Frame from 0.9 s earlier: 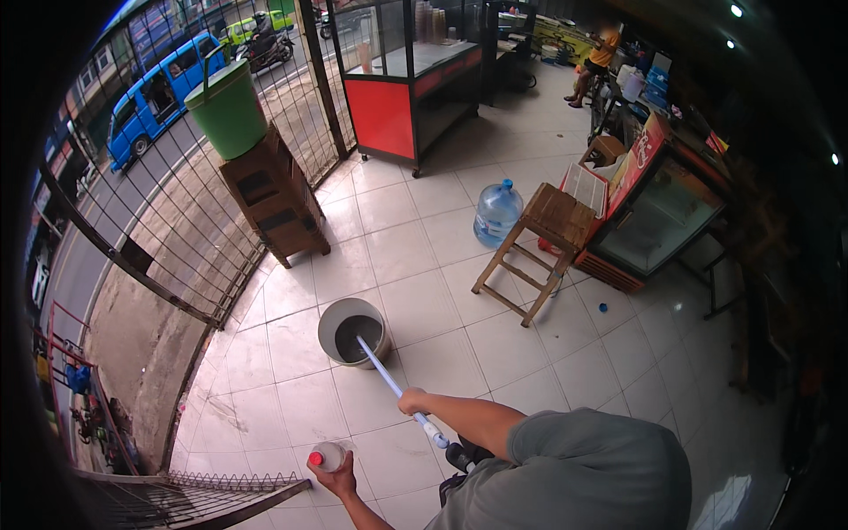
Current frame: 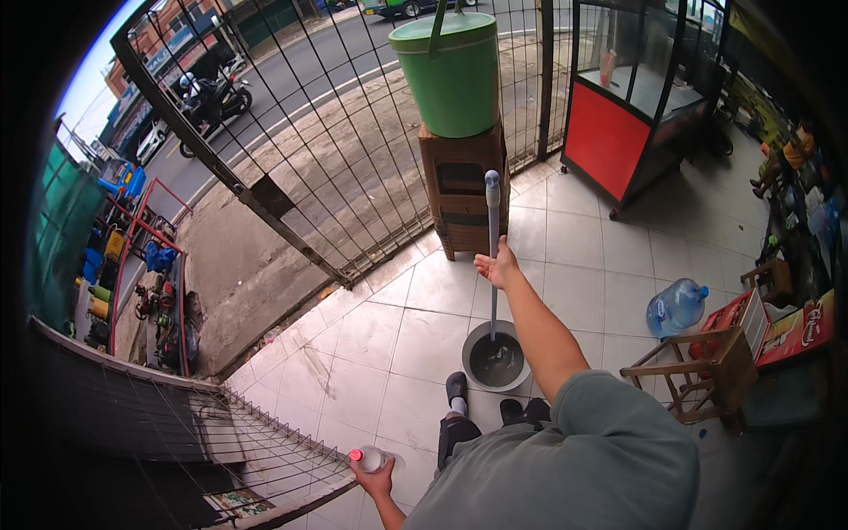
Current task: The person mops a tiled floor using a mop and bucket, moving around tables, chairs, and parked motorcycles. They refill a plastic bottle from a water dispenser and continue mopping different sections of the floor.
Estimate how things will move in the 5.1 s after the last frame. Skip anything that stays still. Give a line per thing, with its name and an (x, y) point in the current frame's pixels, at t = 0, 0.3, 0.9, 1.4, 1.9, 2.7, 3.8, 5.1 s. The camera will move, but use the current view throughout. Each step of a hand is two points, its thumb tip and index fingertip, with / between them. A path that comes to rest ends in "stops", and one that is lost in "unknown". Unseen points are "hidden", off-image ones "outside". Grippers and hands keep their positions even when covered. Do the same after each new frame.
clear plastic bottle with red cap: (370, 460) (355, 400) (538, 369) outside outside (694, 513) hidden hidden
left hand: (393, 455)/(359, 451) (375, 407)/(352, 394) (537, 393)/(558, 357) outside/(597, 517) (635, 519)/(637, 505) outside/(676, 520) unknown
right hand: (504, 237)/(491, 249) (526, 300)/(529, 301) (488, 399)/(542, 380) outside outside outside outside unknown

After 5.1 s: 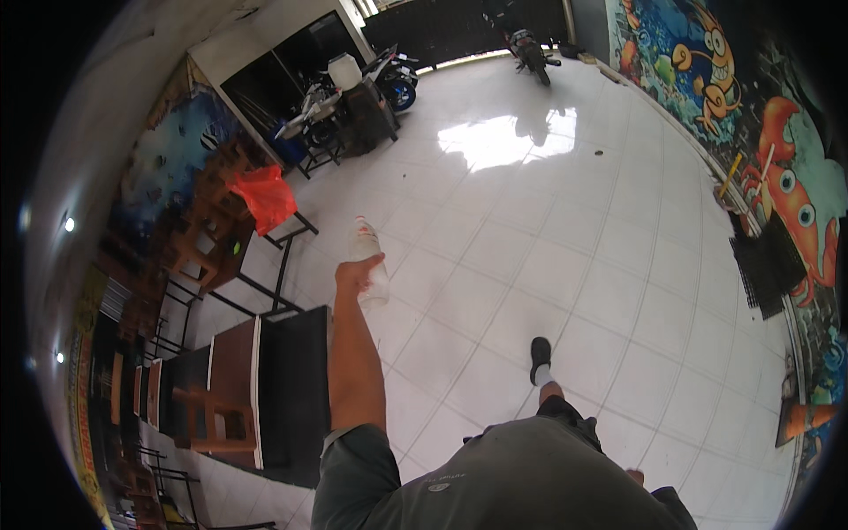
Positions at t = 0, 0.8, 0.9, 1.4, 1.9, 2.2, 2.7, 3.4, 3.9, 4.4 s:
clear plastic bottle with red cap: (368, 262) (423, 152) (427, 144) (443, 117) (502, 78) (530, 67) (579, 41) (614, 22) (591, 15) (574, 11)
left hand: (384, 262)/(370, 279) (432, 304)/(429, 318) (424, 277)/(421, 291) (447, 111)/(441, 123) (508, 72)/(501, 83) (535, 62)/(530, 71) (579, 37)/(580, 45) (544, 60)/(543, 62) (530, 72)/(529, 76) (535, 55)/(533, 56)
right hand: (621, 478)/(623, 484) (592, 232)/(596, 236) (582, 250)/(584, 256) (565, 201)/(564, 203) (542, 94)/(545, 96) (556, 109)/(561, 114) (580, 52)/(586, 59) (608, 27)/(616, 25) (621, 64)/(623, 66) (575, 15)/(577, 13)

